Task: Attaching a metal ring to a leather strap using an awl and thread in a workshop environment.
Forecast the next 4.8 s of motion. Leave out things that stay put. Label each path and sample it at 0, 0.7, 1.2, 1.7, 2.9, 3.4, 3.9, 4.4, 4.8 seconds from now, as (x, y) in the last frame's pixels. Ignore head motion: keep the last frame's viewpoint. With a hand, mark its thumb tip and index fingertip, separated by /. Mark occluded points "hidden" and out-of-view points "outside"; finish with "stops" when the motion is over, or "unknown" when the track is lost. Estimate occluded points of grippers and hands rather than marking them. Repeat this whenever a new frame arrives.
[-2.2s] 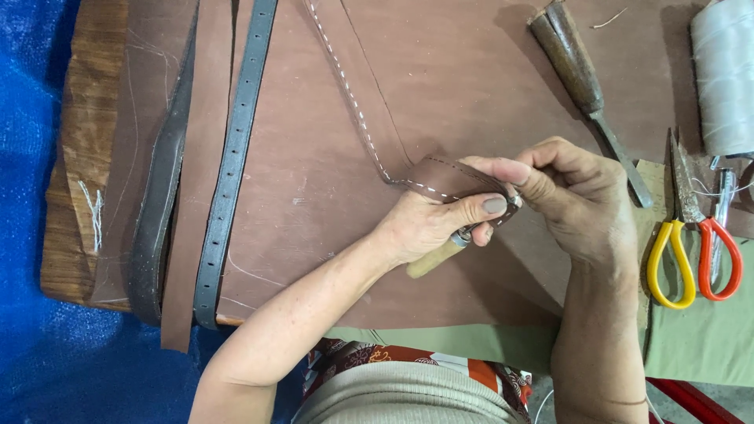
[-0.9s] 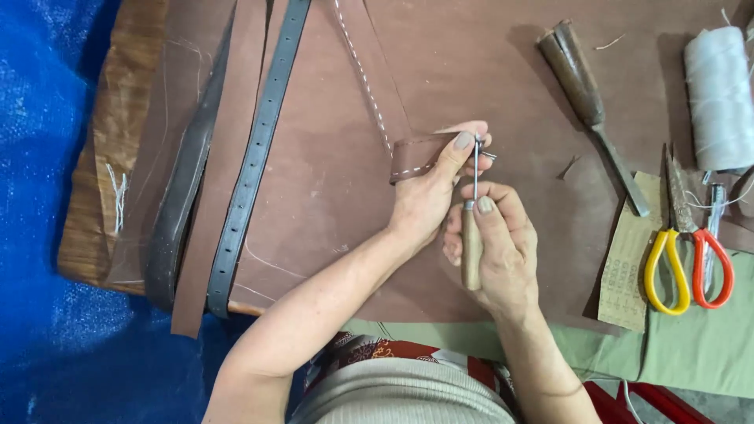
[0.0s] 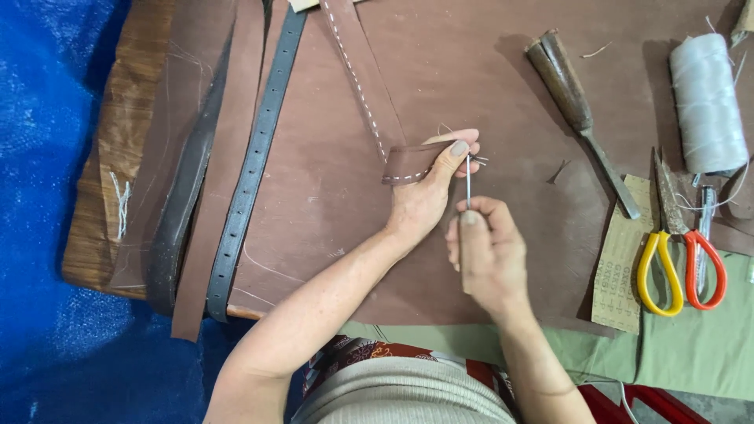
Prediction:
brown leather strap with white stitching: (385, 124) (385, 127) (386, 135) (385, 135) (385, 130) (384, 133) (388, 136) stops
wooden-handled awl: (468, 230) (482, 233) (492, 225) (468, 229) (495, 238) (490, 235) (492, 237) (487, 242) (488, 234)
white stitching thread: (445, 128) hidden hidden (461, 129) (468, 129) (468, 124) (476, 124) (477, 130) (484, 131)
left hand: (463, 140)/(470, 129) (470, 149)/(478, 131) (477, 152)/(481, 137) (477, 148)/(476, 143) (480, 147)/(489, 140) (472, 149)/(477, 144) (483, 165)/(487, 154) (486, 159)/(488, 163) (488, 169)/(491, 170)
right hand: (470, 213)/(460, 205) (494, 210)/(471, 205) (503, 206)/(484, 189) (475, 213)/(480, 163) (498, 215)/(484, 158) (489, 217)/(482, 167) (497, 209)/(498, 164) (489, 212)/(495, 167) (504, 202)/(507, 167)

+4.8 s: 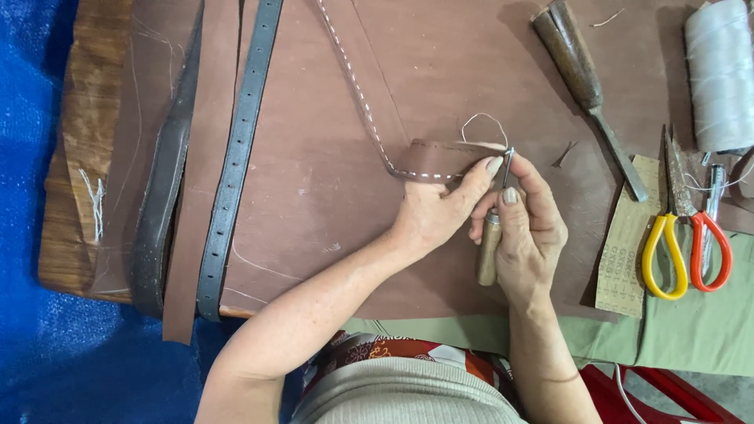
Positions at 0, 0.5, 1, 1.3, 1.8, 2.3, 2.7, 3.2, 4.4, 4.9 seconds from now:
wooden-handled awl: (492, 228) (483, 229) (480, 228) (483, 228) (487, 228) (487, 234) (483, 237) (490, 239) (491, 245) (491, 234)
white stitching thread: (489, 117) (483, 133) (481, 132) (486, 130) (487, 133) (490, 136) (484, 135) (486, 138) (478, 137) (474, 137)
left hand: (492, 159)/(496, 159) (485, 155)/(490, 144) (489, 160)/(491, 148) (487, 157)/(491, 148) (484, 158)/(491, 157) (494, 159)/(498, 160) (480, 157)/(487, 152) (487, 157)/(489, 146) (497, 160)/(497, 154) (492, 155)/(493, 152)
right hand: (509, 194)/(513, 156) (497, 192)/(501, 154) (498, 194)/(511, 154) (501, 193)/(511, 154) (498, 193)/(506, 159) (496, 201)/(505, 165) (493, 204)/(504, 166) (494, 202)/(502, 166) (498, 200)/(502, 157) (508, 201)/(502, 168)

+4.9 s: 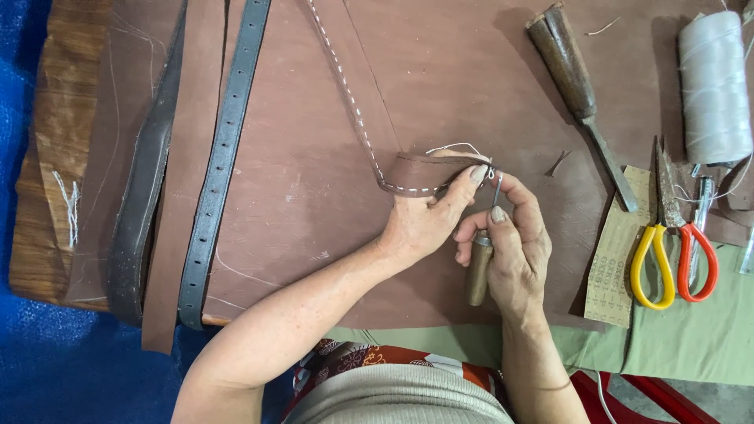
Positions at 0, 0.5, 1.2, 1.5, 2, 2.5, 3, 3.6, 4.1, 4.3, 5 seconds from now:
brown leather strap with white stitching: (379, 139) (388, 139) (387, 140) (389, 139) (396, 136) (398, 136) (389, 137) (391, 135) (385, 134) stops
wooden-handled awl: (483, 245) (502, 238) (507, 245) (501, 244) (511, 246) (510, 244) (532, 244) (532, 240) (537, 248) (522, 268) (538, 250)
white stitching thread: (468, 145) (474, 144) (475, 148) (477, 149) (469, 151) (471, 152) (483, 153) (481, 163) (522, 192) (504, 208) (508, 213)
left hand: (485, 165)/(487, 162) (490, 176)/(496, 165) (490, 173)/(495, 164) (494, 185)/(504, 175) (494, 179)/(502, 172) (497, 186)/(507, 178) (497, 177)/(499, 176) (496, 185)/(504, 178) (498, 184)/(500, 181) (495, 182)/(499, 179) (497, 177)/(502, 170)
right hand: (501, 212)/(496, 178) (499, 196)/(505, 189) (520, 195)/(517, 197) (508, 192)/(517, 188) (514, 198)/(509, 206) (510, 195)/(520, 191) (552, 197)/(546, 188) (537, 190)/(541, 191) (542, 199)/(555, 183) (513, 226)/(536, 209) (543, 182)/(542, 170)

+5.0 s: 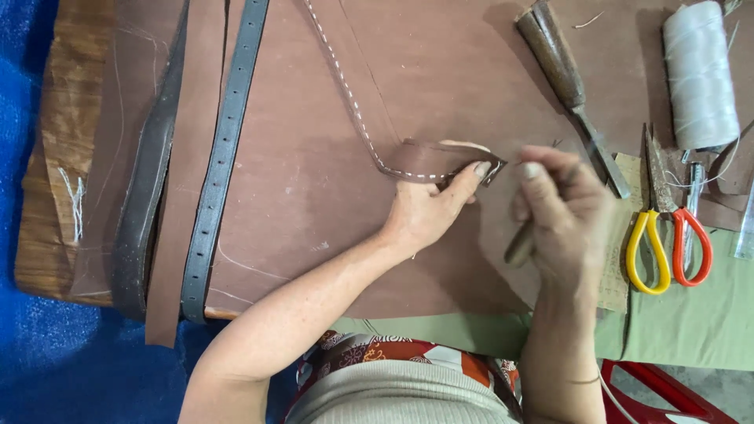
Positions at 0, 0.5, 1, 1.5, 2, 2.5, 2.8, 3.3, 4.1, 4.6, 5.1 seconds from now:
brown leather strap with white stitching: (375, 127) (378, 128) (379, 129) (383, 125) (382, 124) (380, 128) (383, 124) (386, 119) (431, 121) (436, 121) (438, 124)
wooden-handled awl: (527, 233) (521, 232) (524, 228) (525, 223) (517, 216) hidden hidden hidden hidden hidden hidden
white stitching thread: (496, 197) (500, 201) (501, 190) (497, 183) (500, 189) (502, 190) (504, 194) (516, 206) (554, 230) (556, 233) (561, 236)
left hand: (485, 164)/(489, 158) (499, 175)/(505, 179) (494, 183)/(494, 171) (492, 172)/(497, 166) (490, 176)/(501, 167) (494, 178)/(494, 201) (497, 181)/(490, 207) (512, 179)/(519, 216) (557, 199)/(510, 240) (565, 205)/(538, 248) (580, 206)/(573, 235)
right hand: (528, 167)/(527, 156) (517, 183)/(508, 177) (542, 174)/(520, 163) (532, 190)/(549, 147) (518, 190)/(521, 167) (501, 195)/(503, 178) (513, 196)/(507, 175) (541, 199)/(536, 190) (577, 228)/(576, 212) (581, 226)/(574, 219) (581, 228)/(579, 225)

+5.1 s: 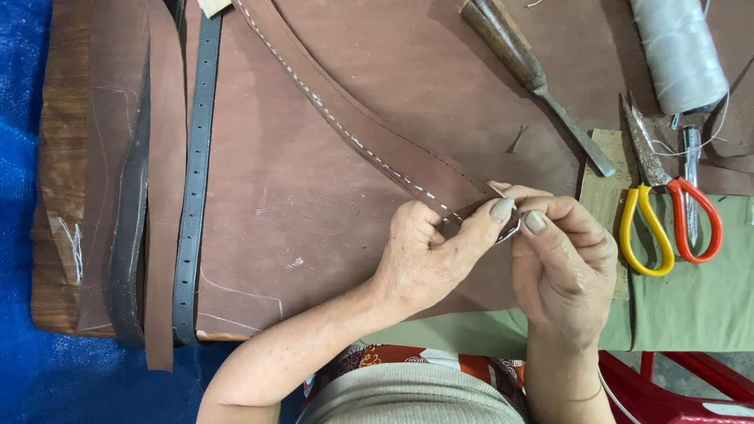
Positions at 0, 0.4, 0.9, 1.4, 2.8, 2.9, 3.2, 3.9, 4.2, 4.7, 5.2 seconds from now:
white stitching thread: (510, 231) (512, 233) (512, 240) (511, 240) (516, 238) (516, 239) (517, 243) (535, 224) hidden hidden hidden
left hand: (506, 200)/(508, 231) (505, 206)/(500, 237) (507, 207)/(471, 251) (504, 211)/(466, 255) (503, 218)/(489, 261) (503, 220)/(492, 260) (505, 220)/(484, 263) (520, 215)/(529, 215) (524, 218)/(532, 219) (523, 228)/(530, 228) (529, 227)/(534, 231)
right hand: (530, 220)/(525, 218) (529, 227)/(520, 225) (534, 233)/(522, 227) (532, 231)/(524, 229) (536, 230)/(529, 234) (537, 230)/(531, 234) (536, 230)/(529, 233) (558, 226)/(547, 216) (555, 222)/(540, 224) (547, 228)/(531, 235) (546, 228)/(530, 236)

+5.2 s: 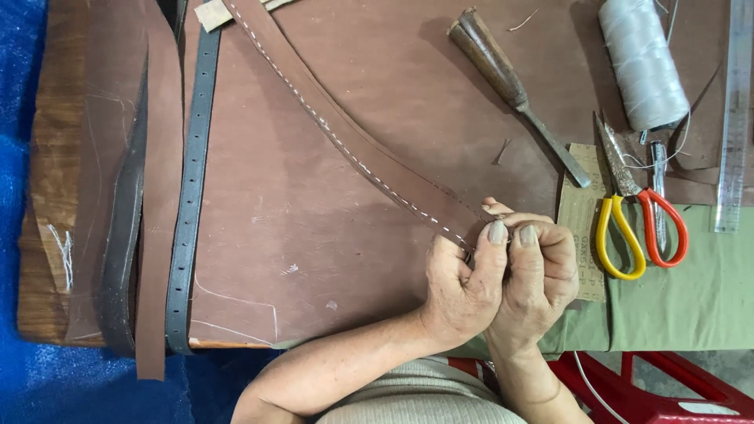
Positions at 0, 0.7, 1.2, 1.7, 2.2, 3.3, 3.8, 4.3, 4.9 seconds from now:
brown leather strap with white stitching: (359, 150) (350, 141) (362, 144) (356, 146) (359, 146) (341, 141) (358, 145) stops
white stitching thread: hidden (501, 238) (512, 230) (511, 218) (516, 219) (498, 197) (505, 210) (503, 218) (503, 216)
left hand: (512, 233)/(517, 237) (506, 233)/(508, 238) (495, 216)/(498, 229) (484, 216)/(492, 212) (502, 222)/(507, 216) (469, 194)/(465, 206) (487, 209)/(477, 198) (484, 212)/(470, 210) (483, 210)/(456, 223)
right hand: (526, 234)/(512, 241) (522, 233)/(506, 237) (558, 246)/(549, 236) (500, 230)/(517, 224) (549, 236)/(559, 230) (504, 212)/(497, 203) (522, 214)/(526, 218) (507, 233)/(514, 229) (507, 229)/(513, 226)

